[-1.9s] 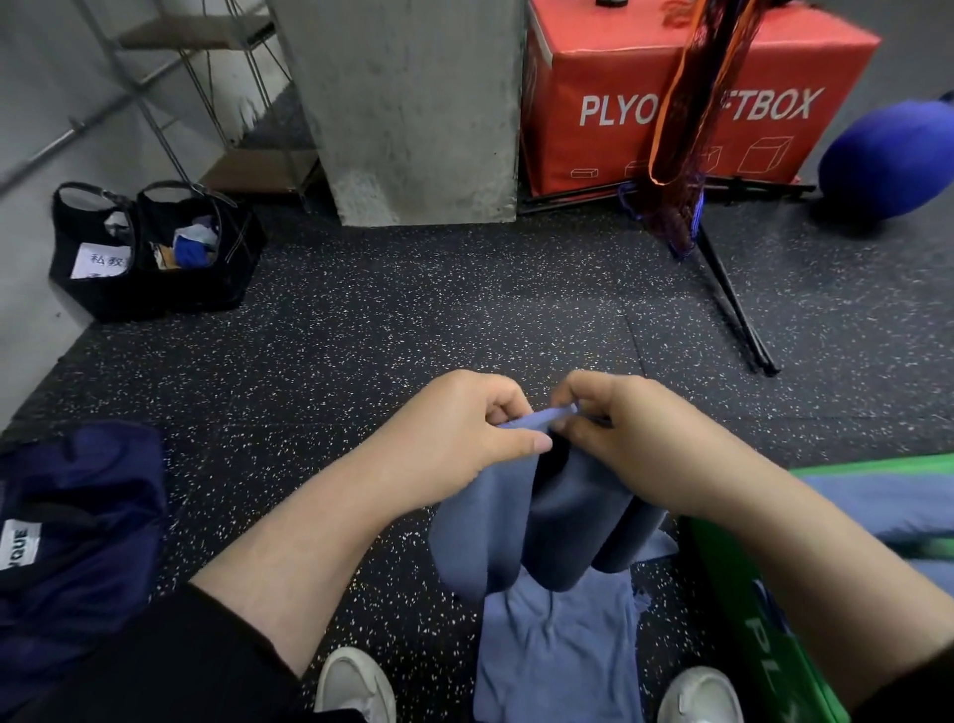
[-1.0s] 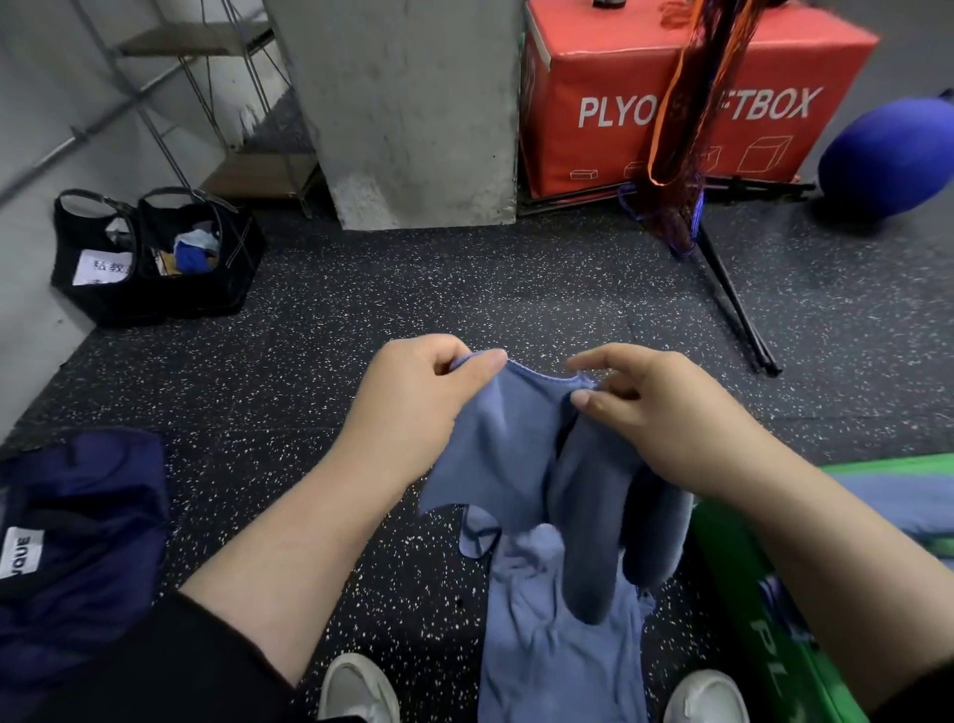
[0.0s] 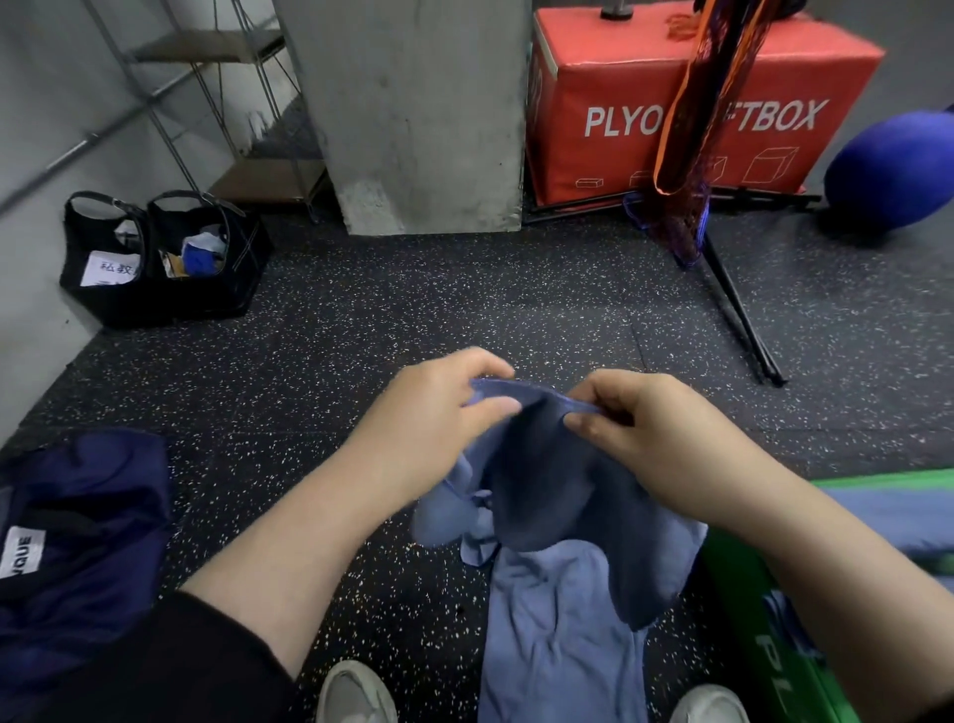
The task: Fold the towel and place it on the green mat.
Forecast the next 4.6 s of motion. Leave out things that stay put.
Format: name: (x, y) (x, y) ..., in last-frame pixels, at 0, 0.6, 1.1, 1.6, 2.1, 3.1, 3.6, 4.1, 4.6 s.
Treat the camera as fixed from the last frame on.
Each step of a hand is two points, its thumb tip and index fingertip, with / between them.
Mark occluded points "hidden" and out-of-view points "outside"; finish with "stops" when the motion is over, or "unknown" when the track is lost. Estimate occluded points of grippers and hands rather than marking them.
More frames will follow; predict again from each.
blue towel: (563, 484) (538, 502) (530, 459) (534, 475) (526, 469) (569, 516) (534, 484) (506, 488) (541, 447)
left hand: (513, 401)/(517, 380) (550, 423)/(560, 407) (499, 378)/(518, 365) (537, 408)/(557, 358) (525, 375)/(531, 383) (557, 428)/(533, 436) (510, 455)/(478, 458) (423, 415)/(391, 445) (373, 420)/(384, 429)
right hand: (567, 418)/(583, 430) (558, 419)/(563, 433) (572, 394)/(582, 425) (565, 414)/(527, 417) (573, 410)/(532, 403) (608, 401)/(581, 404) (606, 395)/(603, 402) (620, 395)/(604, 396) (646, 388)/(637, 392)

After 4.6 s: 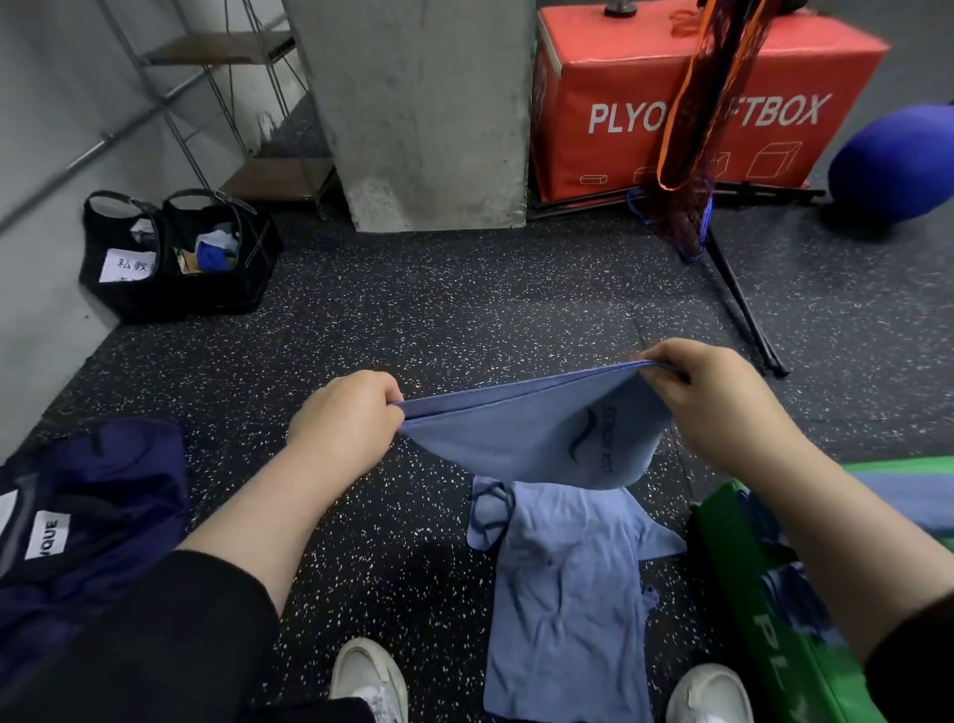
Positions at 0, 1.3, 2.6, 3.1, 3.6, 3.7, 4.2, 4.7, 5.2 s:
blue towel: (544, 425) (524, 425) (533, 446) (546, 428) (529, 420) (527, 428) (532, 460) (540, 427) (530, 465)
left hand: (385, 400)/(396, 410) (458, 333)/(468, 345) (478, 396)/(467, 415) (414, 385)/(405, 414) (417, 357)/(426, 373) (436, 363)/(436, 381) (542, 381)/(535, 401) (535, 377)/(533, 369) (514, 406)/(487, 397)
right hand: (644, 369)/(634, 372) (675, 413)/(676, 387) (596, 362)/(601, 384) (670, 356)/(662, 375) (659, 362)/(648, 380) (634, 375)/(629, 396) (551, 394)/(517, 406) (576, 394)/(545, 393) (591, 389)/(570, 399)

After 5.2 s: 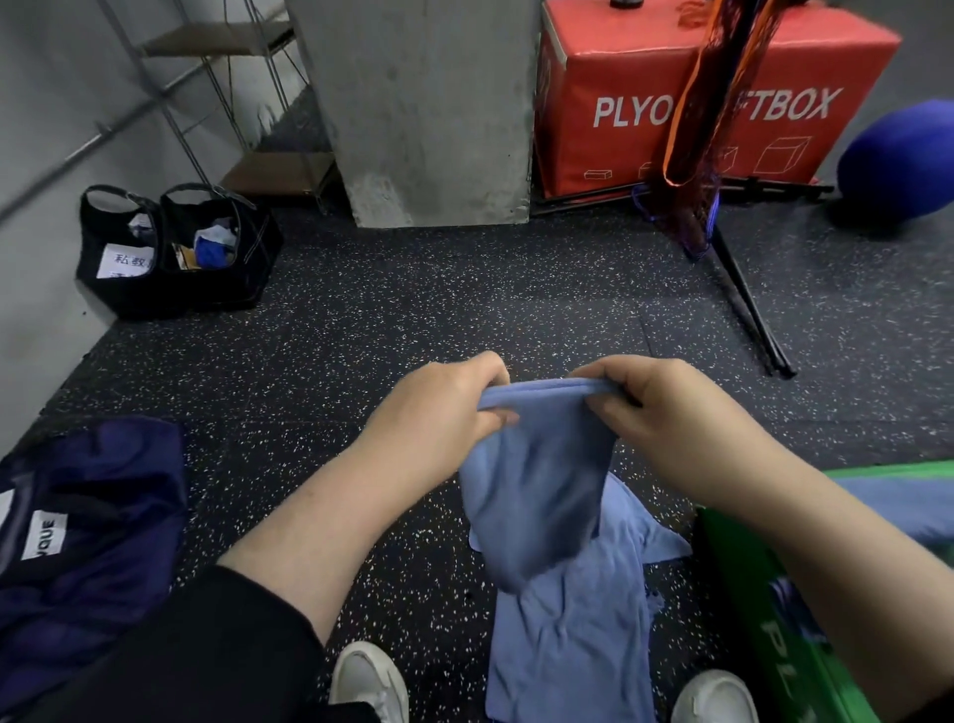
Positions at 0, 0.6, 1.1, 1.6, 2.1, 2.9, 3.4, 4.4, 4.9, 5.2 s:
blue towel: (537, 474) (541, 451) (561, 468) (535, 479) (559, 438) (552, 448) (571, 431) (886, 461) (953, 591) (929, 598)
left hand: (521, 412)/(492, 402) (514, 403)/(480, 426) (556, 427)/(544, 408) (532, 408)/(542, 374) (531, 389)/(529, 315) (565, 490)/(563, 440) (481, 507)/(471, 506) (793, 498)/(793, 485) (897, 605)/(893, 591) (886, 605)/(863, 581)
right hand: (600, 395)/(579, 406) (560, 415)/(579, 419) (569, 425)/(571, 424) (550, 415)/(562, 436) (588, 408)/(564, 397) (638, 336)/(621, 340) (715, 352)/(689, 346) outside outside outside

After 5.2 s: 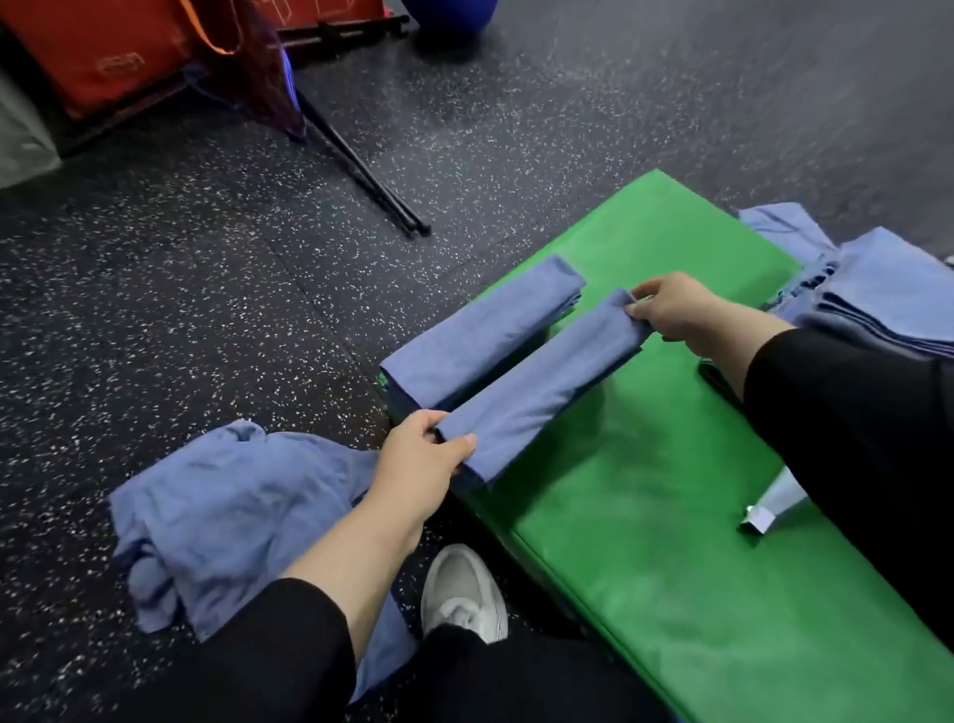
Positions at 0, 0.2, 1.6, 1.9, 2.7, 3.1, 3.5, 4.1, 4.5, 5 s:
blue towel: (238, 522) (238, 522) (238, 522) (238, 522) (282, 576) (269, 580) (189, 582) outside outside outside
left hand: (469, 440)/(456, 424) (486, 435)/(466, 396) (233, 480)/(240, 474) (77, 585)/(76, 581) (183, 551)/(184, 545) (181, 550)/(182, 547) (104, 552)/(106, 544) outside outside outside
right hand: (625, 307)/(624, 300) (602, 301)/(621, 285) (317, 363)/(321, 310) (157, 469)/(195, 435) (288, 483)/(306, 463) (277, 484)/(284, 481) (172, 469)/(171, 468) outside outside outside

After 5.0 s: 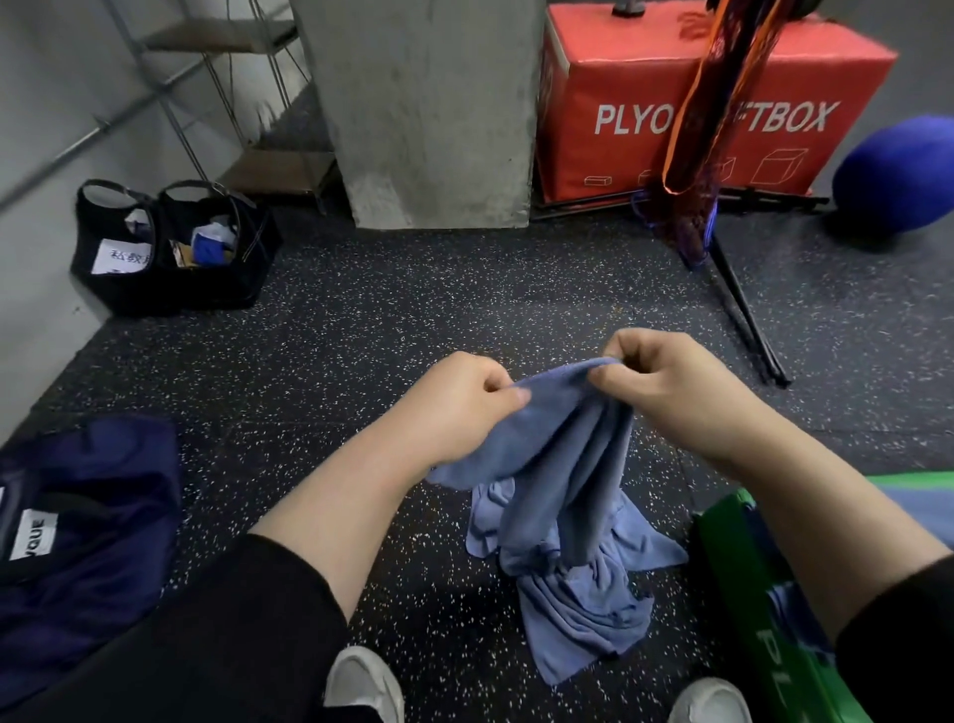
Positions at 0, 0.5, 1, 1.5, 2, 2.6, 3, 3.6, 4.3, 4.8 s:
blue towel: (559, 455) (562, 466) (571, 442) (521, 443) (566, 465) (550, 451) (550, 466) (536, 457) (532, 441) (552, 451)
left hand: (526, 388)/(510, 413) (510, 379)/(487, 405) (547, 347)/(535, 328) (471, 318)/(454, 348) (565, 390)/(577, 362) (509, 368)/(512, 342) (519, 364)/(502, 381) (485, 351)/(476, 364) (487, 348)/(494, 315) (508, 357)/(519, 349)
right hand: (587, 373)/(613, 389) (602, 356)/(609, 377) (567, 376)/(567, 390) (569, 389)/(589, 402) (569, 397)/(571, 393) (566, 392)/(580, 408) (558, 400)/(577, 414) (566, 394)/(573, 403) (576, 357)/(598, 393) (584, 362)/(586, 396)

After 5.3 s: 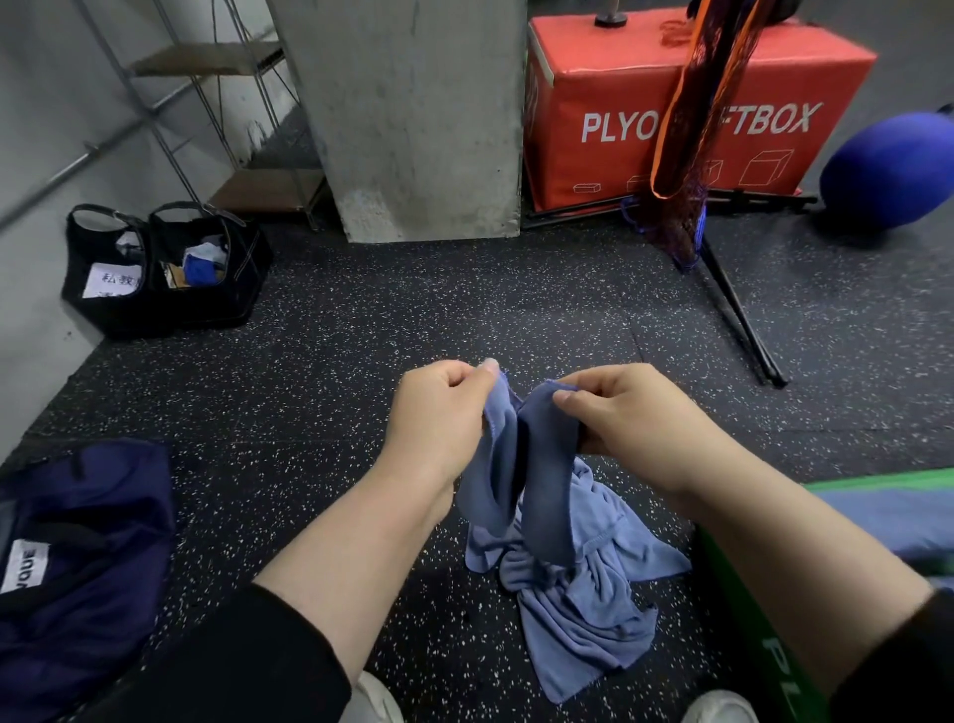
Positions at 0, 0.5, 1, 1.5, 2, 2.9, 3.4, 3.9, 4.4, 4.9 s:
blue towel: (525, 459) (530, 495) (555, 457) (530, 523) (523, 514) (515, 497) (499, 489) (469, 575) (530, 533) (521, 505)
left hand: (497, 361)/(491, 403) (543, 393)/(547, 404) (530, 406)/(551, 342) (561, 433)/(533, 446) (470, 473)/(438, 480) (359, 395)/(352, 425) (416, 378)/(422, 382) (522, 413)/(512, 415) (498, 502)/(464, 500) (367, 437)/(348, 464)
right hand: (558, 396)/(541, 417) (558, 403)/(528, 415) (577, 395)/(555, 407) (566, 419)/(564, 429) (617, 408)/(620, 423) (694, 409)/(710, 435) (679, 469)/(671, 460) (514, 430)/(538, 444) (577, 394)/(591, 422) (659, 393)/(668, 424)

